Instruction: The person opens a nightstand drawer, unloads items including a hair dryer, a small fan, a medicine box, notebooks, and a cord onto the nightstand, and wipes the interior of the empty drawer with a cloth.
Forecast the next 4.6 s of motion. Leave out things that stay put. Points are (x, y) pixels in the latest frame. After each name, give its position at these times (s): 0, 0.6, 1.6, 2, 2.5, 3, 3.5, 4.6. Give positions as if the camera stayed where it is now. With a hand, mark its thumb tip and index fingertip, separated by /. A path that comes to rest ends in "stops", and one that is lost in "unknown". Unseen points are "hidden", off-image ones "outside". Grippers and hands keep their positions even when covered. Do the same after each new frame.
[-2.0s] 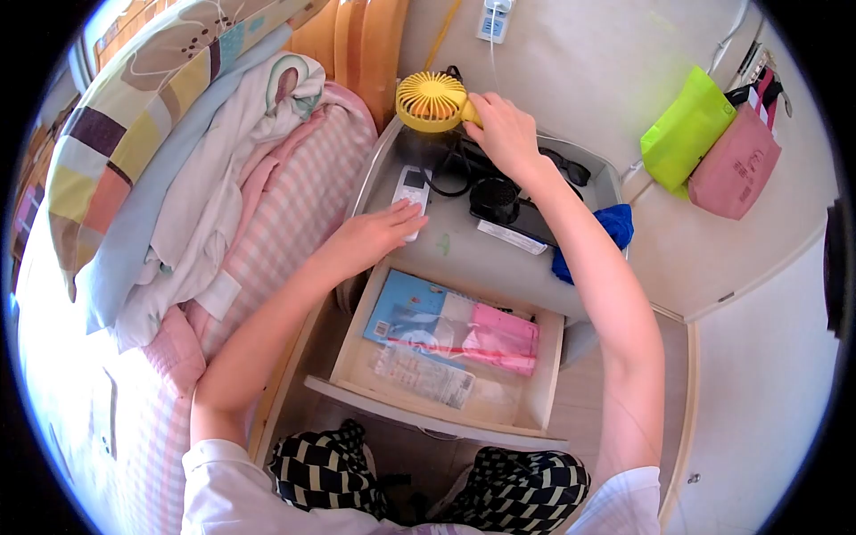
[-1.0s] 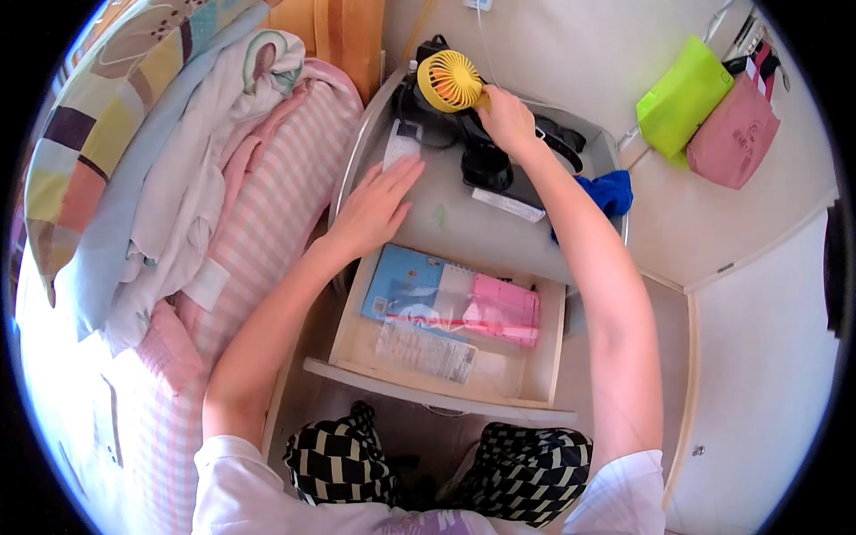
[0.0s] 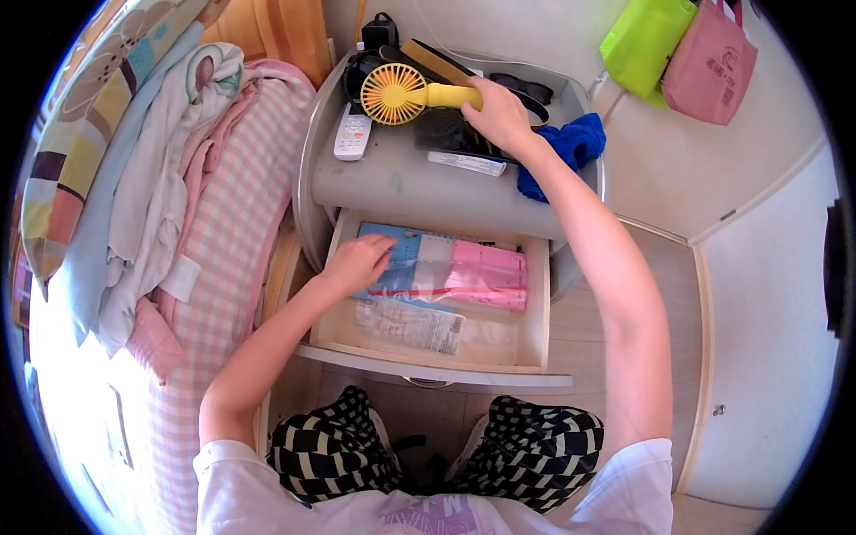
clear bag with red zip strip: (439, 281) (439, 282) (438, 285) (449, 177) (450, 76) (444, 73) (453, 75) (453, 75)
left hand: (386, 257)/(394, 244) (383, 296)/(379, 246) (370, 278)/(369, 271) (322, 159)/(334, 145) (356, 61)/(372, 44) (355, 81)/(369, 59) (399, 282)/(399, 271) (378, 318)/(373, 312)
right hand: (465, 100)/(472, 81) (492, 297)/(493, 263) (511, 293)/(507, 283) (603, 198)/(590, 175) (540, 109)/(530, 96) (523, 108)/(519, 90) (460, 318)/(456, 308) (456, 339)/(458, 339)

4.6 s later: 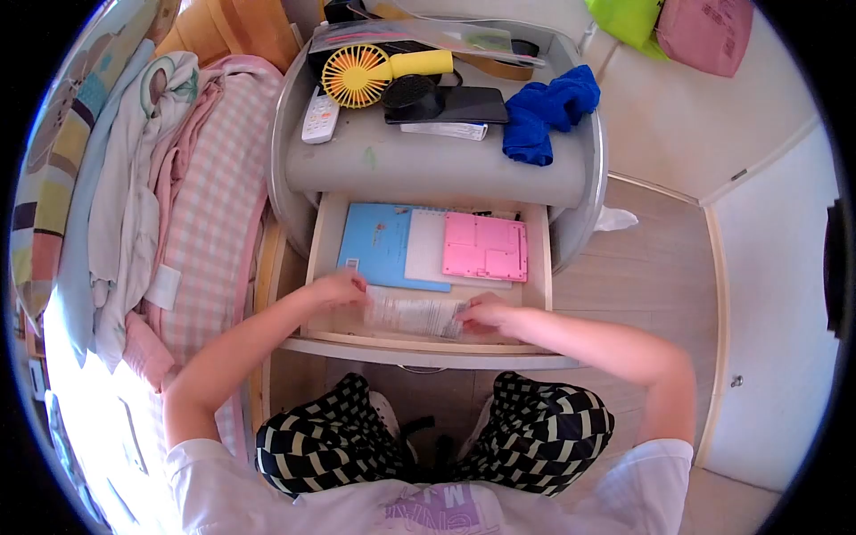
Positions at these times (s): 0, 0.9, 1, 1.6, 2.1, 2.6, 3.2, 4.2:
small clear packet with printed label: (415, 314) (460, 252) (458, 253) (442, 258) (433, 255) (406, 249) (404, 253) (441, 263)
flat pink plastic case: (484, 247) (484, 247) (476, 226) (461, 239) (436, 238) (404, 243) (393, 254) (434, 264)
white spiral notebook: (427, 246) (427, 246) (427, 246) (425, 237) (440, 245) (420, 248) (412, 253) (440, 266)
blue notebook: (376, 243) (376, 243) (376, 243) (376, 243) (376, 243) (376, 243) (388, 251) (434, 262)
left hand: (371, 302)/(365, 296) (434, 243)/(418, 223) (426, 240)/(407, 220) (426, 236)/(418, 235) (406, 235)/(387, 230) (374, 235)/(358, 208) (377, 242)/(365, 223) (402, 253)/(395, 268)
right hand: (454, 318)/(457, 317) (494, 288)/(488, 220) (499, 289)/(486, 220) (470, 293)/(464, 220) (484, 241)/(494, 242) (454, 248)/(449, 249) (436, 237)/(437, 249) (470, 260)/(467, 261)

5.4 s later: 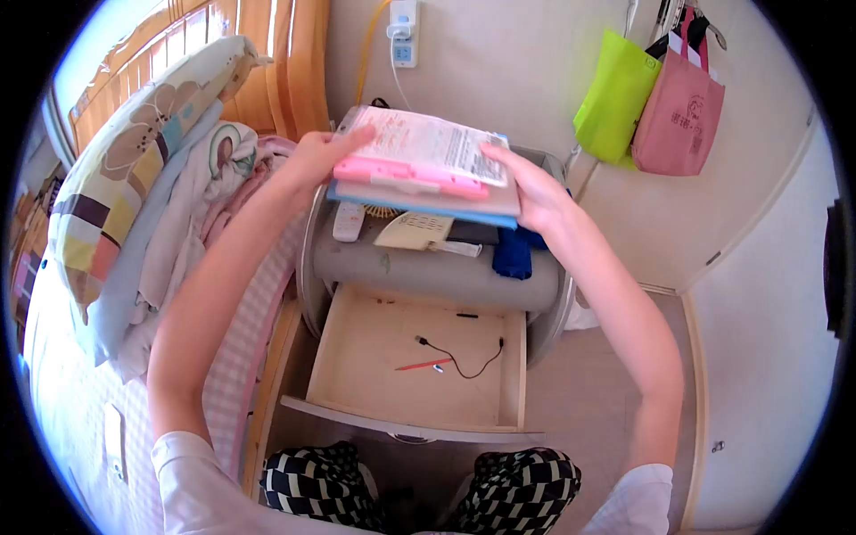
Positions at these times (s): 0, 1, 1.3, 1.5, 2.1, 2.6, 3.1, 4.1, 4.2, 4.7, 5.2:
small clear packet with printed label: (431, 144) (404, 139) (413, 147) (510, 198) stops
flat pink plastic case: (415, 163) (400, 155) (412, 163) (480, 210) stops
white spiral notebook: (431, 191) (404, 173) (409, 176) stops
blue notebook: (421, 203) (401, 182) (401, 184) (365, 159) stops
dark smartphone: (472, 233) (472, 233) (472, 233) (472, 233) (427, 362) (423, 363) (446, 356) (425, 155) (428, 157) (420, 155) (420, 155)
round black hairbrush: (430, 233) (430, 233) (430, 233) (430, 233) (430, 233) (368, 382) (390, 356) (414, 146) (418, 148) (485, 167) (485, 167)
left hand: (374, 131)/(368, 153) (370, 133)/(359, 146) (366, 131)/(342, 138) (376, 186)/(356, 158) (390, 370)/(390, 343) (366, 406)/(380, 368) (385, 350)/(379, 342) (403, 132)/(390, 126) (410, 138)/(395, 132) (410, 299)/(416, 292) (405, 338)/(412, 325)
right hand: (483, 147)/(466, 155) (439, 136)/(433, 151) (453, 145)/(457, 161) (459, 197)/(472, 175) (458, 367)/(460, 350) (441, 389)/(434, 349) (464, 381)/(465, 334) (431, 178)/(437, 140) (431, 177)/(437, 147) (470, 277)/(466, 264) (475, 333)/(470, 325)

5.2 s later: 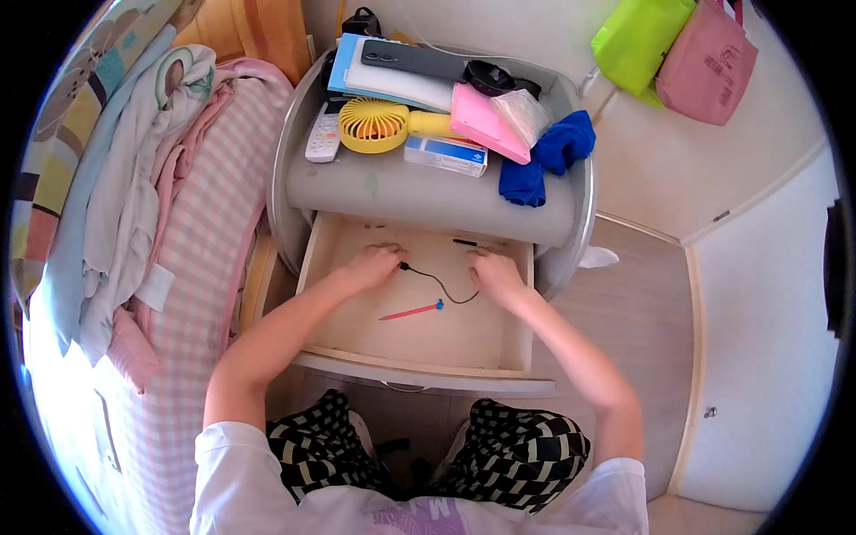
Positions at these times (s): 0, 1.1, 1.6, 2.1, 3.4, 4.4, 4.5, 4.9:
short black cable: (451, 297) (476, 289) (421, 277) (472, 67) (474, 60) stops
thin red pen: (409, 312) (418, 307) (406, 278) (434, 95) (500, 89) stops
small black clip: (465, 242) (434, 304) (436, 282) (497, 81) hidden hidden hidden hidden
blue cloth: (550, 155) (550, 155) (550, 155) (550, 155) (547, 161) (444, 296) (425, 275) (391, 240)
left hand: (394, 271)/(403, 256) (413, 308)/(411, 301) (387, 291)/(391, 282) (444, 84)/(442, 81) (525, 206)/(528, 171) (412, 300)/(423, 273) (384, 279)/(402, 256) (363, 239)/(372, 227)
right hand: (474, 266)/(469, 257) (442, 314)/(442, 301) (442, 292)/(436, 282) (491, 92)/(484, 75) (558, 166)/(552, 144) (488, 308)/(482, 292) (460, 287)/(456, 272) (411, 255)/(404, 241)

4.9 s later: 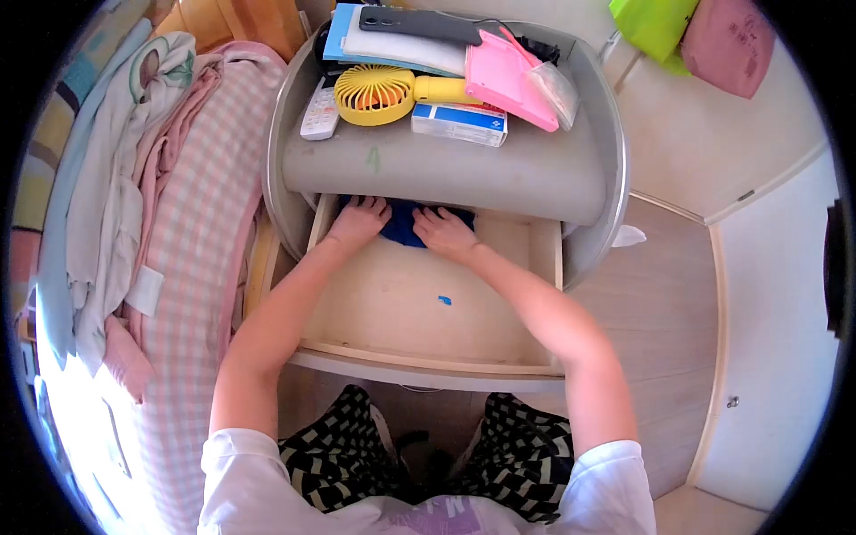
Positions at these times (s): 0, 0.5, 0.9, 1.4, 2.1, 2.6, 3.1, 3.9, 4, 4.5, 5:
blue cloth: (404, 222) (406, 222) (402, 256) (403, 278) (399, 258) (399, 290) (425, 246) (433, 303) (440, 293) (465, 248) (481, 275)
left hand: (373, 222)/(382, 209) (370, 226)/(387, 206) (365, 267)/(386, 246) (371, 284)/(384, 266) (366, 262)/(382, 239) (360, 293)/(378, 278) (389, 258)/(411, 232) (398, 307)/(424, 287) (405, 294)/(427, 278) (437, 256)/(452, 235) (459, 279)/(478, 262)
right hand: (427, 237)/(418, 223) (433, 238)/(412, 216) (432, 274)/(410, 260) (425, 292)/(409, 278) (424, 276)/(405, 256) (426, 297)/(401, 285) (456, 263)/(437, 241) (465, 310)/(445, 300) (474, 304)/(454, 295) (491, 262)/(480, 244) (503, 289)/(496, 274)

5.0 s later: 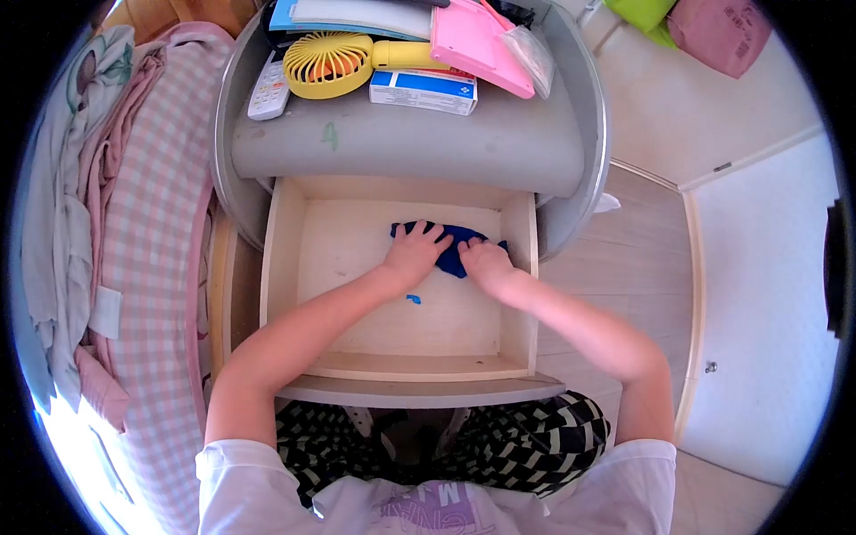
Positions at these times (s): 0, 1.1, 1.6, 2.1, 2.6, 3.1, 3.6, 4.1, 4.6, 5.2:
blue cloth: (451, 249) (454, 225) (456, 259) (431, 302) (387, 241) (352, 231) (342, 268) (345, 315) (350, 341) (408, 268)
left hand: (428, 256)/(447, 236) (427, 244)/(448, 222) (431, 267)/(451, 254) (408, 296)/(432, 293) (349, 237)/(373, 229) (321, 236)/(336, 214) (309, 279)/(327, 257) (310, 318)/(327, 307) (307, 337)/(327, 331) (368, 272)/(397, 257)
right hand: (475, 263)/(466, 247) (481, 236)/(479, 212) (482, 287)/(482, 258) (452, 347)/(449, 311) (429, 265)/(411, 234) (373, 250)/(351, 231) (372, 275)/(347, 267) (375, 323)/(349, 315) (383, 342)/(351, 340) (448, 283)/(422, 261)

